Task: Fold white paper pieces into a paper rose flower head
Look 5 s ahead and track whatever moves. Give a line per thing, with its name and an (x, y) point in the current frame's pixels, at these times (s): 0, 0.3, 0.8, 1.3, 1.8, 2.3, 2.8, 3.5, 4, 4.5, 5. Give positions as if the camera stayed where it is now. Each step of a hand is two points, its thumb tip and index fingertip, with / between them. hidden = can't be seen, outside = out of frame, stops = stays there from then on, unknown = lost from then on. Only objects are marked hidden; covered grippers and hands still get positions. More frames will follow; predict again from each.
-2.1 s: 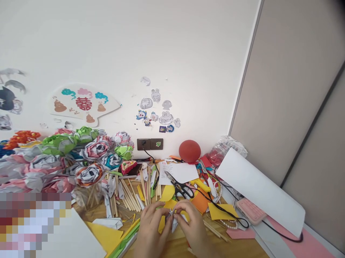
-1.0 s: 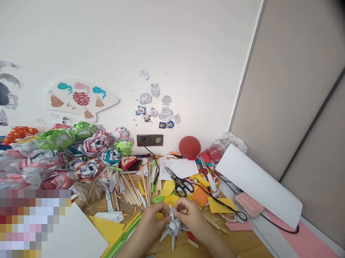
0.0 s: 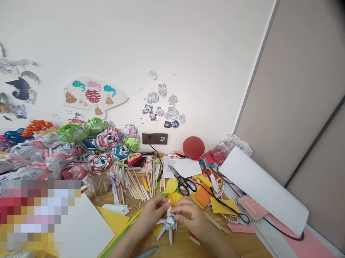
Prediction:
white folded paper rose: (170, 222) (169, 219) (168, 219) (166, 215) (168, 224) (171, 218) (169, 219) (169, 216) (171, 224) (171, 216) (173, 213)
left hand: (173, 203)/(167, 210) (172, 201)/(167, 209) (171, 199)/(166, 208) (167, 194)/(162, 204) (170, 202)/(166, 210) (165, 193)/(169, 207) (174, 201)/(170, 204) (173, 197)/(171, 208) (178, 214)/(174, 213) (177, 206)/(173, 205) (177, 206)/(175, 203)
right hand: (173, 217)/(169, 215) (172, 218)/(167, 211) (169, 221)/(163, 211) (171, 219)/(165, 207) (184, 199)/(180, 199) (177, 201)/(181, 207) (176, 209)/(174, 200) (180, 204)/(180, 204) (177, 208)/(176, 207) (176, 203)/(177, 201) (179, 203)/(178, 201)

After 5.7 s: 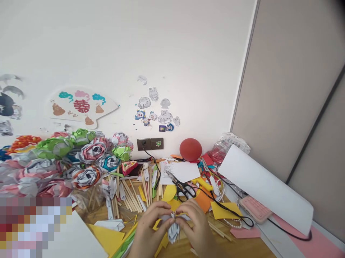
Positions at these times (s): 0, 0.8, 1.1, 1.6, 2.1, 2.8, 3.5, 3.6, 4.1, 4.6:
white folded paper rose: (173, 229) (175, 232) (174, 236) (175, 237) (172, 245) (170, 248) (167, 232) (165, 229) (170, 213) (171, 214)
left hand: (173, 218)/(173, 216) (176, 220)/(170, 218) (176, 222)/(169, 223) (172, 221)/(169, 228) (173, 225)/(170, 224) (171, 222)/(168, 227) (165, 209)/(164, 213) (163, 204)/(164, 208) (171, 216)/(166, 197) (173, 215)/(176, 210)
right hand: (176, 217)/(175, 217) (176, 220)/(175, 215) (175, 224)/(178, 220) (178, 225)/(178, 221) (174, 230)/(175, 228) (171, 232)/(166, 237) (171, 237)/(167, 221) (169, 233)/(166, 221) (176, 207)/(173, 204) (176, 209)/(173, 209)

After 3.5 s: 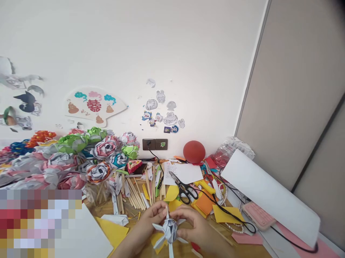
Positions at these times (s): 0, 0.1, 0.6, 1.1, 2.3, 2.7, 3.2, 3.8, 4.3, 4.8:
white folded paper rose: (170, 229) (168, 227) (173, 211) (174, 213) (172, 215) (171, 211) (169, 210) (174, 211) stops
left hand: (169, 207)/(167, 211) (167, 202)/(167, 206) (174, 215)/(169, 196) (176, 213)/(178, 209) (172, 209)/(178, 209) (173, 212)/(175, 201) (171, 209)/(172, 204) (173, 216)/(178, 205) (174, 209)/(176, 203) (173, 209)/(175, 207)
right hand: (174, 234)/(170, 219) (172, 230)/(170, 219) (179, 206)/(176, 203) (179, 209)/(175, 208) (173, 218)/(171, 215) (181, 207)/(179, 209) (175, 217)/(173, 224) (181, 207)/(180, 214) (176, 222)/(173, 217) (178, 218)/(175, 220)

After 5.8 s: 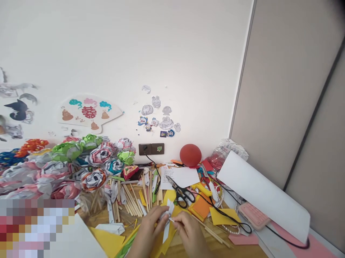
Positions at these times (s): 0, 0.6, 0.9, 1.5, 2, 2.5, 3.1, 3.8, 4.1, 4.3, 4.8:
left hand: (167, 215)/(170, 212) (168, 215)/(169, 209) (169, 214)/(170, 211) (167, 215)/(166, 206) (169, 214)/(168, 215) (168, 212)/(169, 209) stops
right hand: (174, 222)/(172, 227) (171, 230)/(169, 222) (174, 225)/(172, 233) (174, 223)/(172, 213) (172, 225)/(170, 232) (168, 231)/(168, 230) (174, 222)/(173, 228) (174, 223)/(171, 224) (175, 225)/(170, 226) (176, 220)/(173, 223) (175, 230)/(169, 221)

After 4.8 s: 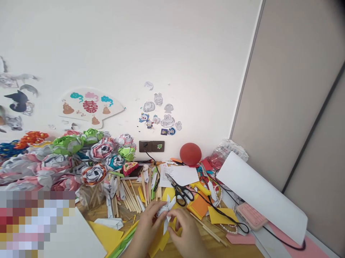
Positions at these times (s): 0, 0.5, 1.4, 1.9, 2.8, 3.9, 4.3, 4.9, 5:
white folded paper rose: (165, 212) (168, 216) (166, 212) (167, 210) (172, 224) (170, 243) stops
left hand: (167, 211)/(169, 205) (169, 217)/(172, 206) (159, 205)/(163, 199) (161, 203)/(161, 204) (170, 218)/(174, 211) (175, 222)/(170, 225) (169, 227)/(168, 228) (168, 225)/(167, 220) (166, 228)/(167, 221)
right hand: (173, 227)/(168, 218) (176, 214)/(175, 220) (176, 214)/(173, 216) (176, 211)/(173, 209) (176, 215)/(175, 213) (174, 227)/(177, 223) (176, 227)/(174, 226) (176, 231)/(170, 229) (175, 229)/(170, 228)

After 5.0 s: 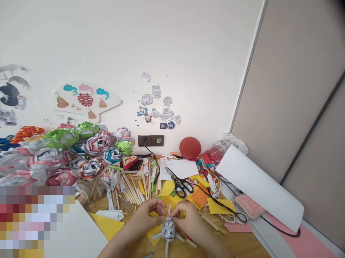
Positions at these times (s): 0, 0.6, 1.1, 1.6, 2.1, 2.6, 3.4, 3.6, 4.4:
white folded paper rose: (169, 229) (171, 231) (171, 233) (165, 231) (165, 221) (172, 215) (173, 211) (174, 205) (177, 213)
left hand: (166, 218)/(166, 211) (162, 221)/(166, 226) (169, 214)/(166, 225) (168, 208)/(162, 212) (165, 201)/(160, 206) (168, 200)/(165, 197) (169, 205)/(166, 202) (170, 209)/(172, 199) (174, 207)/(170, 206)
right hand: (175, 218)/(170, 218) (175, 218)/(168, 215) (172, 217)/(168, 223) (168, 222)/(160, 225) (178, 215)/(167, 220) (174, 205)/(172, 204) (177, 199)/(177, 196) stops

